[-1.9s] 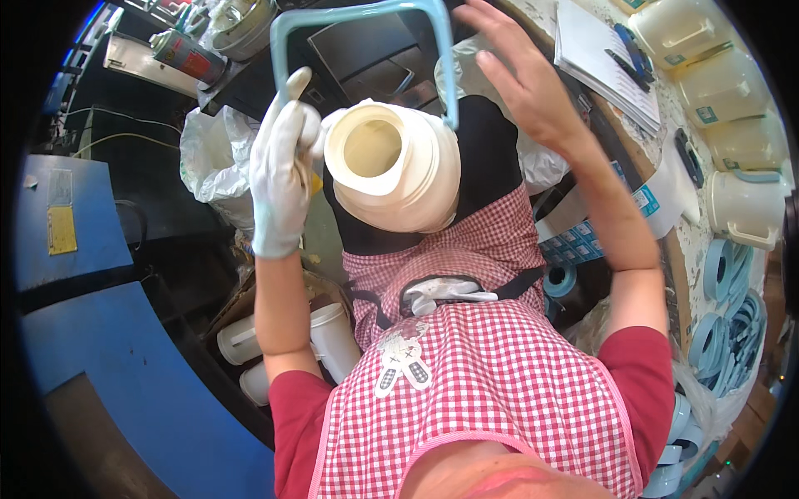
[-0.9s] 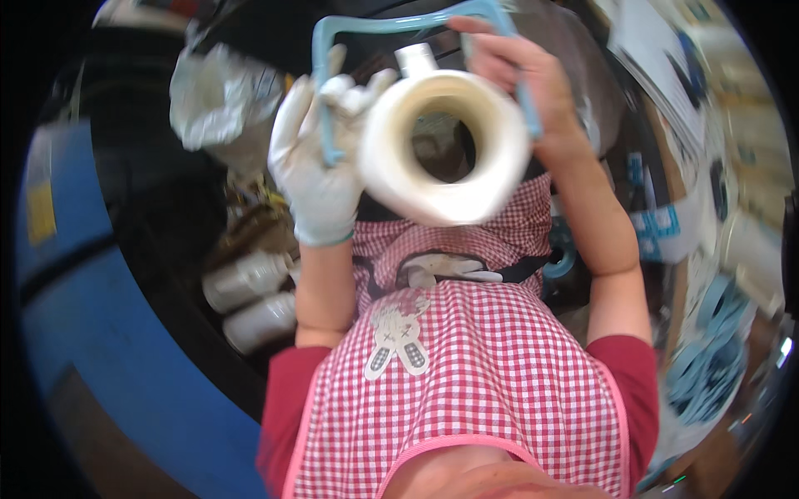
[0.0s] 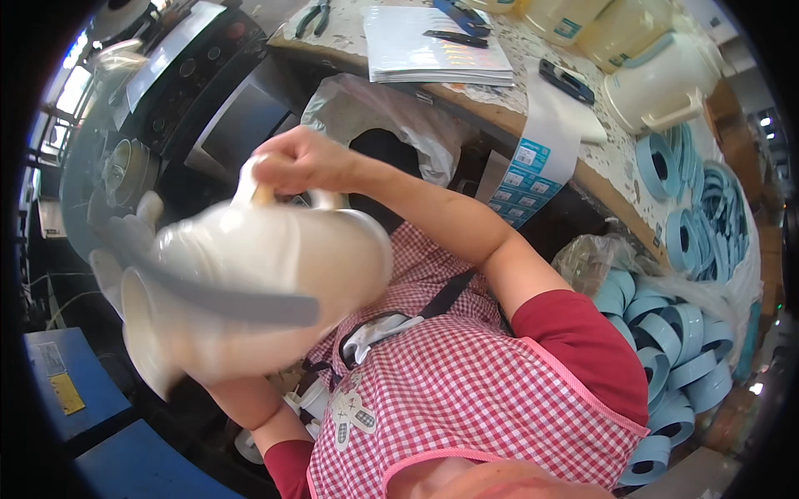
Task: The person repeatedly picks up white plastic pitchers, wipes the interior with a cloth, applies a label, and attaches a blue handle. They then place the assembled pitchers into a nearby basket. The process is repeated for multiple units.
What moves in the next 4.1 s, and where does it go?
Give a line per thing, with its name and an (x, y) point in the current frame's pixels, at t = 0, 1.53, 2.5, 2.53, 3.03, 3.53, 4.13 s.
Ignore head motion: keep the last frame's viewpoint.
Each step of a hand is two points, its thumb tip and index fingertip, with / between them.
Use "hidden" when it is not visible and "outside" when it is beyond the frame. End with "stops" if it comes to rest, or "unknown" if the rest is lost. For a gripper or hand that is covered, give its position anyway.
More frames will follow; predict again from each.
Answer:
white plastic pitcher: (256, 289) (659, 98) stops
white plastic pitcher: hidden (214, 347) (284, 243) (284, 243) (307, 273) (312, 274) (308, 257)
blue barcode label: hidden (560, 150) (312, 243) (311, 248) (354, 266) (354, 280) (368, 301)
left hand: (104, 252)/(126, 196) (254, 375)/(236, 371) (321, 324)/(322, 317) (284, 313)/(286, 307) (284, 260)/(288, 256) (294, 257)/(291, 253) (322, 291)/(315, 279)
right hand: (258, 160)/(255, 169) (550, 137)/(558, 127) (323, 244)/(318, 230) (318, 246)/(313, 232) (353, 260)/(349, 241) (351, 277)/(351, 260) (246, 173)/(252, 171)

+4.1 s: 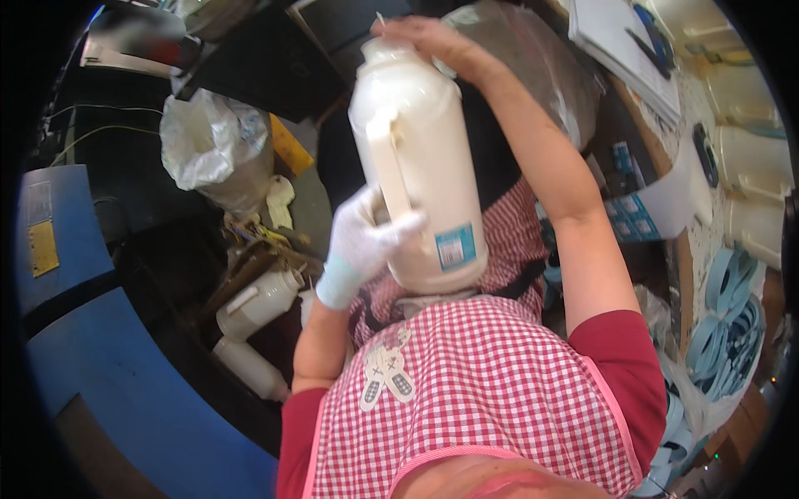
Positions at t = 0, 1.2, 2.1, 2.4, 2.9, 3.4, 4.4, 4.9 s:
white plastic pitcher: (418, 168) (225, 159) (305, 163) (305, 171) (375, 145) (409, 182) (417, 155) (415, 160)
blue barcode label: (456, 247) (312, 131) hidden hidden hidden hidden hidden hidden
translucent white ring: hidden hidden (458, 97) (341, 172) hidden hidden hidden hidden
small black knife: (649, 52) (649, 52) (649, 52) (649, 52) (649, 52) (629, 39) (533, 75) (458, 115)
left hand: (415, 213)/(410, 196) (134, 200)/(124, 172) (377, 173)/(312, 110) (389, 186)/(332, 119) (407, 183)/(370, 116) (229, 73)/(257, 32) (351, 82)/(359, 80) (386, 125)/(375, 128)
right hand: (382, 41)/(381, 44) (495, 85)/(494, 84) (460, 152)/(455, 121) (394, 195)/(344, 173) (398, 201)/(386, 193) (638, 44)/(641, 38) (572, 81)/(585, 88) (427, 119)/(450, 115)

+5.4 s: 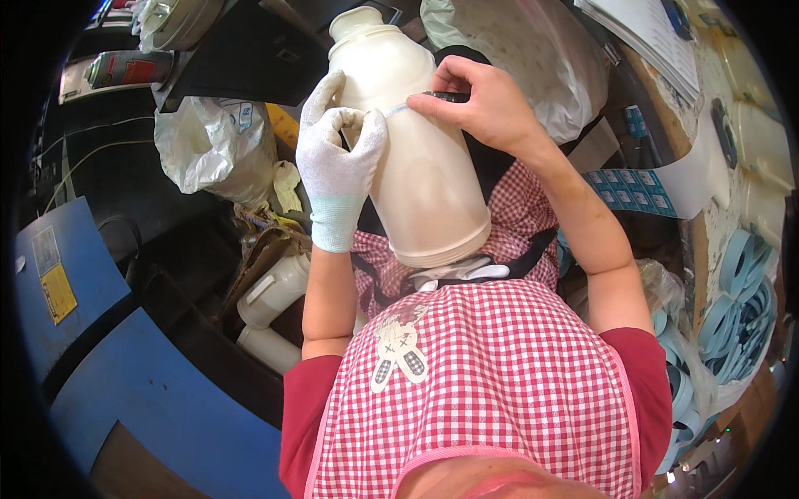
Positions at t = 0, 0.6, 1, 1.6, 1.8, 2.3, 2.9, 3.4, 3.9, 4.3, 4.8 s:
white plastic pitcher: (412, 147) (399, 147) (301, 113) (171, 39) (92, 74) hidden hidden hidden hidden hidden hidden
white plastic pitcher: hidden hidden hidden hidden hidden (447, 81) (385, 14) (453, 106) (450, 135) (402, 147) (460, 227)
small black knife: (447, 97) (666, 9) (679, 37) stops
small clear logo sticker: (397, 111) (367, 115) hidden hidden hidden hidden hidden hidden hidden hidden hidden
left hand: (376, 116)/(361, 122) (315, 35)/(311, 32) (98, 148)/(112, 60) (207, 205)/(264, 133) (140, 204)/(193, 126) unknown
right hand: (413, 105)/(443, 92) (633, 11)/(656, 1) (563, 56)/(510, 75) unknown

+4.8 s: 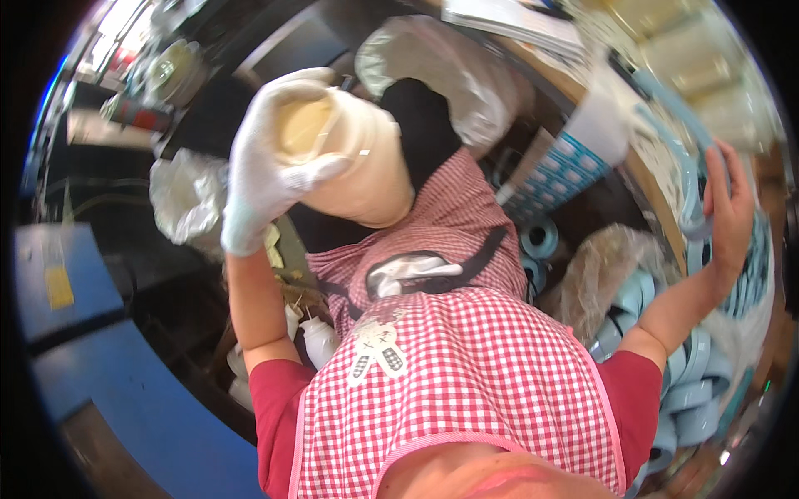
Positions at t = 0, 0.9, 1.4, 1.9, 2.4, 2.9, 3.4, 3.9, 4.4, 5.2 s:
white plastic pitcher: (350, 156) (322, 201) (342, 186) (383, 174) (371, 199) (634, 56) outside outside stops
white plastic pitcher: (252, 356) (252, 356) (252, 356) (252, 356) (252, 356) (252, 356) (252, 356) (262, 358) (192, 194) (296, 112)
blue U-shaped handle: (680, 125) (314, 79) (318, 81) (338, 91) (328, 52) (606, 26) hidden hidden hidden hidden
thin white plastic stick: hidden hidden hidden hidden hidden hidden (305, 309) (302, 308) (281, 28) outside
left hand: (341, 152)/(319, 87) (238, 169)/(256, 146) (255, 159)/(265, 129) (290, 124)/(315, 104) (259, 144)/(280, 110) (166, 225)/(192, 199) (308, 349)/(303, 351) (275, 347)/(273, 349) (273, 261)/(263, 267) (305, 127)/(323, 64)
right hand: (712, 161)/(703, 155) (367, 108)/(344, 101) (374, 89)/(357, 90) (397, 84)/(381, 88) (407, 72)/(362, 95) (726, 74)/(711, 56) unknown

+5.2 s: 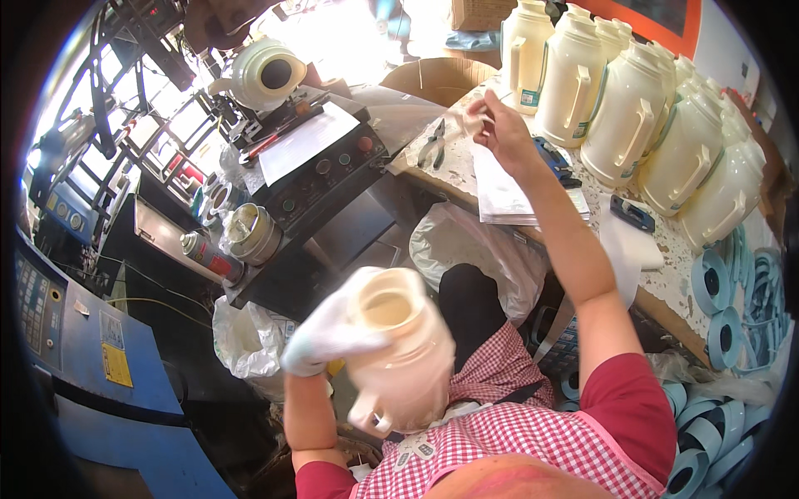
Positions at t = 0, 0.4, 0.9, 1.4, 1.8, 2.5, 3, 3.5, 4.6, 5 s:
white plastic pitcher: (399, 349) (305, 329) (310, 335) (325, 346) (337, 365) (402, 345) (336, 366) (406, 356) (406, 366) (410, 368)
blue barcode label: hidden hidden hidden hidden hidden hidden (607, 312) (610, 318) (449, 392) (450, 396)
left hand: (392, 339)/(396, 279) (237, 371)/(213, 325) (282, 374)/(251, 357) (383, 364)/(338, 328) (397, 370)/(358, 339) (392, 363)/(358, 333) (277, 339)/(259, 304) (365, 265)/(379, 269) (363, 273)/(375, 279) (364, 273)/(378, 280)
right hand: (478, 110)/(466, 127) (436, 96)/(425, 106) (488, 274)/(486, 273) (385, 346)/(359, 332) (389, 378)/(368, 373) (402, 387)/(392, 380) (607, 345)/(619, 343) (623, 317)/(629, 311) (449, 385)/(452, 371) (452, 378)/(451, 370)

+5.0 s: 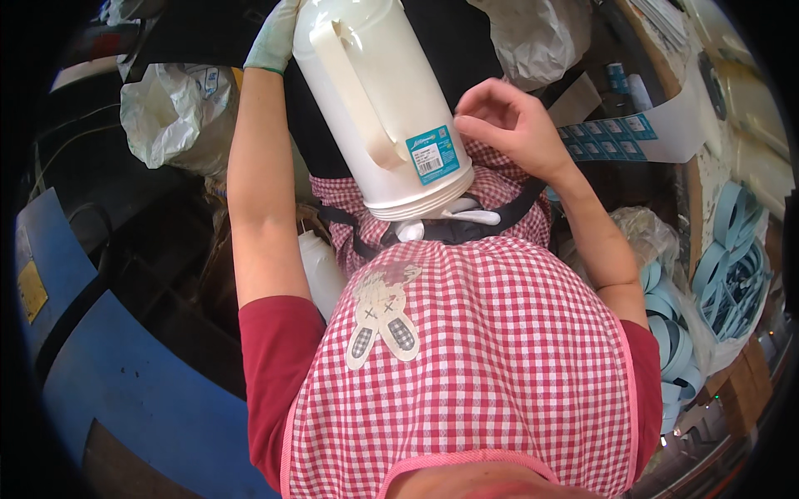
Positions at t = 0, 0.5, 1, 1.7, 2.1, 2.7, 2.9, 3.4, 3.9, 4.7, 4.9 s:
white plastic pitcher: (381, 106) (353, 96) (347, 98) (376, 75) (379, 75) (381, 80) (379, 74) outside outside hidden hidden
blue barcode label: (432, 155) (429, 138) hidden hidden hidden hidden hidden hidden hidden hidden hidden
small black knife: outside outside outside hidden hidden (406, 8) outside hidden hidden hidden hidden
small clear logo sticker: hidden hidden hidden hidden (370, 32) (354, 46) (362, 43) hidden hidden hidden hidden
left hand: outside outside outside/(270, 1) outside (337, 39)/(337, 46) (337, 54)/(317, 64) (308, 45)/(295, 40) unknown
right hand: (451, 133)/(448, 118) (578, 10)/(569, 10) outside outside (393, 20)/(412, 19) (377, 31)/(414, 8) outside (558, 13)/(524, 39) unknown

